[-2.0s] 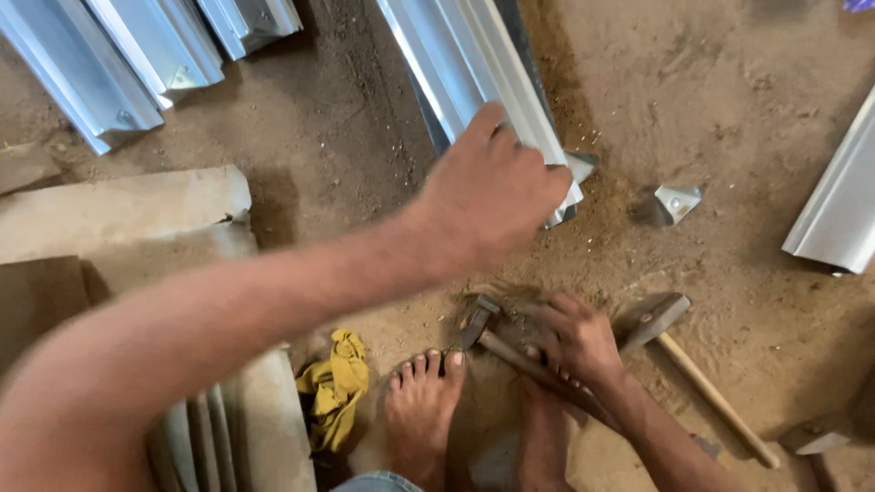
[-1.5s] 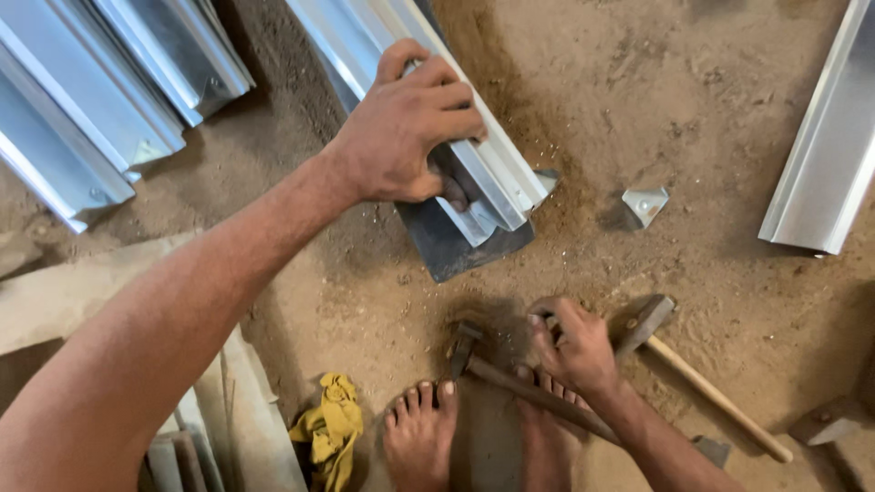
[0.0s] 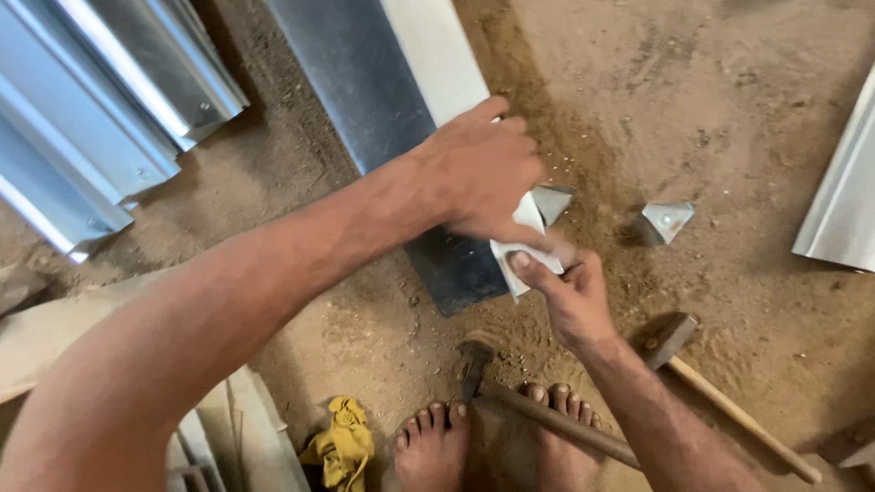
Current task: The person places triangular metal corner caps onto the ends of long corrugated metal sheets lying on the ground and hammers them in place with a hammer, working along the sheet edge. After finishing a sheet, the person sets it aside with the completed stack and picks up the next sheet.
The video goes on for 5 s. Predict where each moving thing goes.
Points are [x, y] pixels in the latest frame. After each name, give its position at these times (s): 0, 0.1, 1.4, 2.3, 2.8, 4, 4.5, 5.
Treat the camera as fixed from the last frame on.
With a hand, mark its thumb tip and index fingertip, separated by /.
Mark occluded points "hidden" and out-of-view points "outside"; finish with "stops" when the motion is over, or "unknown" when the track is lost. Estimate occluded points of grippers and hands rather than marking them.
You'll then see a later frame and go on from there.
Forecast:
corrugated metal sheet: [458, 102] [458, 96] [435, 91] [470, 87] [453, 88] [461, 84] [449, 70] [454, 65]
hammer with light wooden handle: [718, 396] [718, 396] [718, 396] [718, 396] [714, 406] [671, 402] [634, 349] [692, 368]
left hand: [552, 262]/[503, 188] [526, 294]/[516, 189] [522, 301]/[520, 197] [561, 293]/[562, 180] [530, 293]/[543, 199] [528, 292]/[542, 206] [516, 296]/[537, 214] [508, 301]/[543, 206]
right hand: [531, 266]/[519, 245] [525, 264]/[514, 247] [513, 250]/[499, 240] [623, 316]/[641, 280] [726, 438]/[757, 424] [714, 422]/[724, 393] [677, 375]/[681, 353] [710, 401]/[728, 395]

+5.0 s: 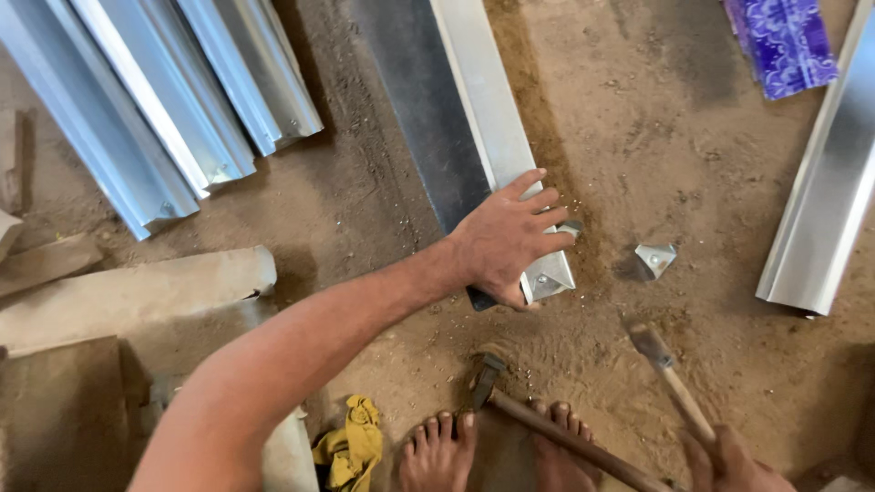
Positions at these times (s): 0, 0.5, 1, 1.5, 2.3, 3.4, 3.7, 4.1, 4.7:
corrugated metal sheet: [492, 123] [482, 113] [440, 109] [439, 101] [261, 14] outside stops
corrugated metal sheet: [829, 175] [829, 175] [829, 175] [829, 175] hidden [823, 177] [471, 75] [470, 59] [471, 77]
hammer with light wooden handle: [680, 390] [714, 400] stops
hammer with dark wooden handle: [554, 432] [553, 435] [631, 339] [503, 342] hidden hidden hidden [559, 386] [559, 386]
triangular metal corner cap: [570, 230] [570, 230] [570, 230] [570, 230] [570, 230] [570, 230] [570, 230] [570, 230] [590, 337]
left hand: [524, 315]/[558, 237] [498, 217]/[528, 207] [579, 202]/[507, 195] [582, 202]/[508, 196] [299, 185]/[218, 146] [383, 120]/[335, 31] [516, 321]/[563, 268] [448, 252]/[500, 218] [484, 297]/[527, 260]
right hand: [694, 441]/[709, 438] [520, 428]/[532, 404] [577, 359]/[613, 303] [509, 357]/[521, 311] unknown

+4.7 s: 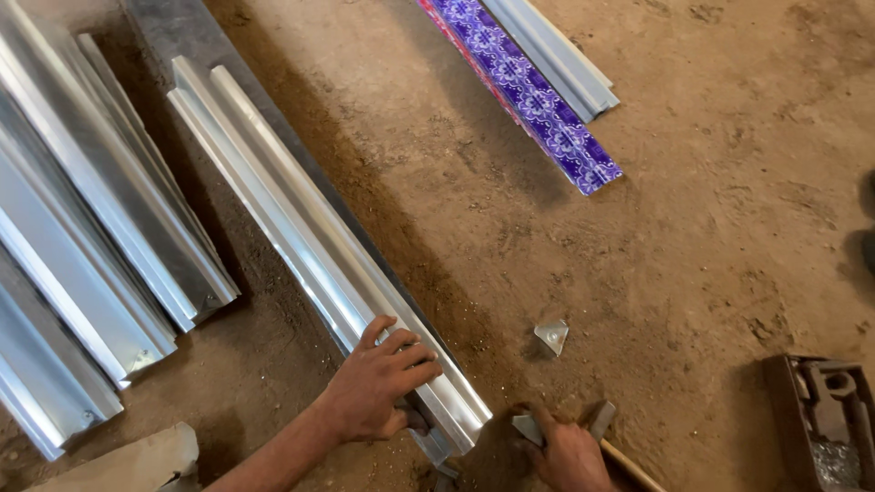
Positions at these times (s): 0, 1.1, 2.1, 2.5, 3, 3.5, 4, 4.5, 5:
corrugated metal sheet: [321, 253] [313, 261] [329, 258] [344, 291] [358, 320] [348, 317] stops
hammer with dark wooden handle: [443, 490] [443, 490] outside [551, 488] outside stops
triangular metal corner cap: [528, 428] [492, 428] [415, 409] [428, 430] [444, 454] [497, 460] [502, 448] [510, 436] [503, 436]
left hand: [410, 416]/[437, 371] [408, 403]/[430, 385] [424, 421]/[410, 373] [449, 440]/[426, 395] [469, 470]/[448, 416] [407, 403]/[440, 382] [425, 422]/[444, 378] [428, 420]/[445, 378] [427, 426]/[452, 382]
right hand: [526, 439]/[528, 400] [484, 458]/[495, 406] outside/[521, 491] outside/[588, 488] outside/[511, 472] [496, 474]/[510, 439] [507, 468]/[515, 429] [525, 448]/[519, 424] [498, 463]/[501, 409]

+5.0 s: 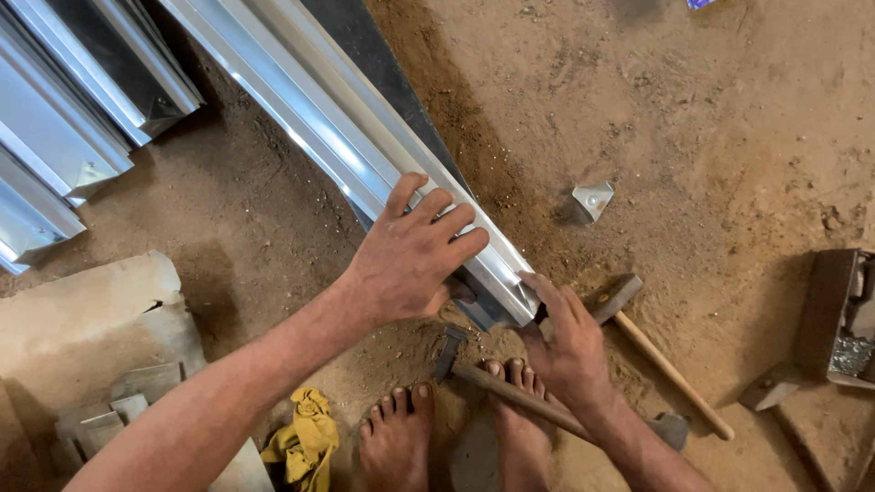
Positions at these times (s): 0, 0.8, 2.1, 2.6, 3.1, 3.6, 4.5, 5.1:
corrugated metal sheet: [349, 144] [330, 136] [358, 145] [357, 141] [348, 134] [349, 157] [362, 178] [321, 186]
hammer with dark wooden handle: [520, 398] [520, 398] [545, 391] [533, 286] [533, 307] [492, 361] stops
triangular metal corner cap: [530, 301] [498, 306] [430, 281] [425, 272] [422, 259] [435, 291] [432, 288] [384, 306]
left hand: [438, 280]/[475, 236] [477, 312]/[461, 268] [436, 293]/[419, 236] [438, 284]/[422, 233] [435, 274]/[420, 223] [433, 300]/[421, 270] [454, 300]/[421, 243] [406, 316]/[377, 259]
right hand: [511, 322]/[525, 271] [485, 335]/[525, 249] [539, 358]/[549, 355] [530, 281]/[560, 282] [532, 297]/[544, 298] [447, 297]/[445, 281] [499, 331]/[484, 321] [442, 276]/[437, 261]

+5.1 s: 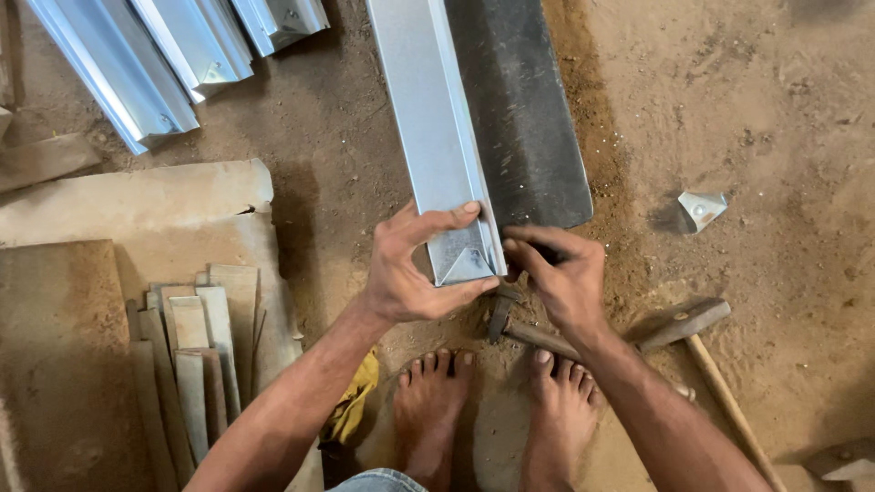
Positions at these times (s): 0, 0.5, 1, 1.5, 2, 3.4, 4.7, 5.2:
corrugated metal sheet: [435, 130] [444, 131] [468, 120] [470, 117] [466, 109] [476, 103] [474, 98] [475, 89]
hammer with light wooden handle: [718, 385] [708, 365] [661, 354] [596, 309] [652, 343] [589, 303] [778, 223] [699, 316]
triangular metal corner cap: [466, 267] [483, 259] [509, 246] [506, 248] [508, 245] [514, 240] stops
left hand: [483, 282]/[473, 217] [504, 274]/[491, 207] [526, 261]/[511, 199] [520, 259]/[513, 201] [524, 262]/[511, 199] [533, 259]/[523, 202] stops
right hand: [521, 252]/[518, 237] [709, 394]/[744, 383] [675, 416]/[680, 393] [635, 374]/[647, 354] [549, 354]/[571, 346] [616, 359]/[620, 356] [580, 336]/[596, 336] [596, 357]/[605, 357]

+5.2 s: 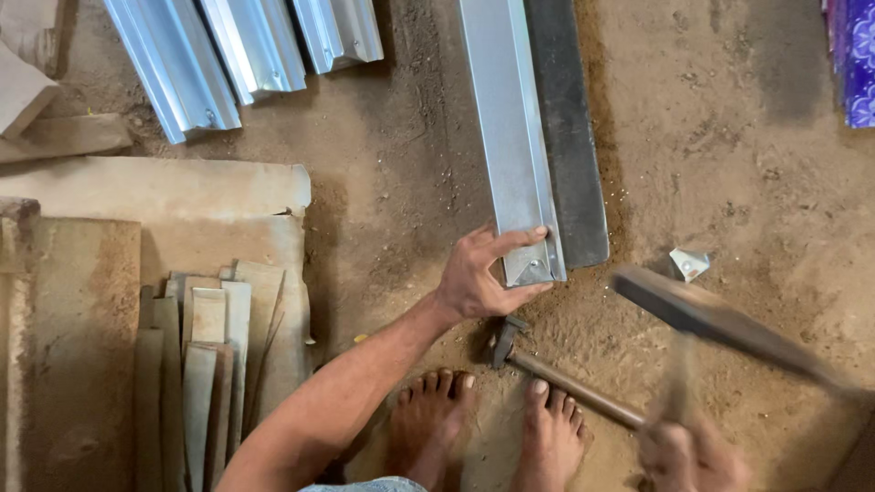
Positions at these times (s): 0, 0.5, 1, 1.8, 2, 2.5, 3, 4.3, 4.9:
corrugated metal sheet: [511, 137] [514, 145] [501, 138] [552, 159] [553, 164] [552, 146] [550, 139] [548, 139] [579, 151]
hammer with light wooden handle: [684, 362] [799, 465] [665, 404] [667, 432] [667, 432] [667, 432] [667, 432] [667, 432] [635, 420]
triangular metal corner cap: [533, 273] [535, 270] [544, 258] [558, 239] [559, 240] [566, 236] [566, 235] hidden [608, 274]
left hand: [542, 290]/[542, 236] [545, 290]/[546, 236] [547, 276]/[553, 229] [520, 184]/[570, 167] [525, 185]/[574, 166] [536, 209]/[581, 165] [542, 202]/[577, 167] [562, 311]/[586, 214] [607, 295]/[630, 209]
right hand: [584, 394]/[590, 395] [537, 392]/[553, 383] [669, 458]/[683, 447] [515, 391]/[516, 379] [539, 372]/[534, 358] [559, 351]/[564, 341] [585, 278]/[602, 260] [568, 262]/[560, 260] [639, 459]/[664, 451]

